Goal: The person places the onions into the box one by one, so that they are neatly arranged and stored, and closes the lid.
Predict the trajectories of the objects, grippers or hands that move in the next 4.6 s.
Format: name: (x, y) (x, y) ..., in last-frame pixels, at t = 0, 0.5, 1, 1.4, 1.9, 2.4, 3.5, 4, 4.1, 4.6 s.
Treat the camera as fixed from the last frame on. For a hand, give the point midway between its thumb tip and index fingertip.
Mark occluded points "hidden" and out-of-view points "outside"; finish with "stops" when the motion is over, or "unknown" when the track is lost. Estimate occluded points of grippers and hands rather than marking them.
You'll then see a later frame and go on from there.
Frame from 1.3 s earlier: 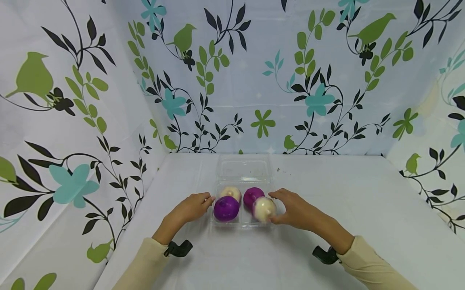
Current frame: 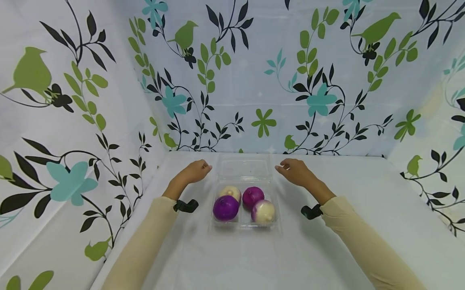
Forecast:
left hand: (206, 169) (212, 167) (213, 168) (213, 164) (213, 160) (209, 161) (204, 192) (203, 199) (202, 202) (202, 215)
right hand: (274, 167) (269, 167) (268, 165) (270, 162) (272, 159) (276, 163) (278, 195) (278, 213) (278, 215) (276, 224)

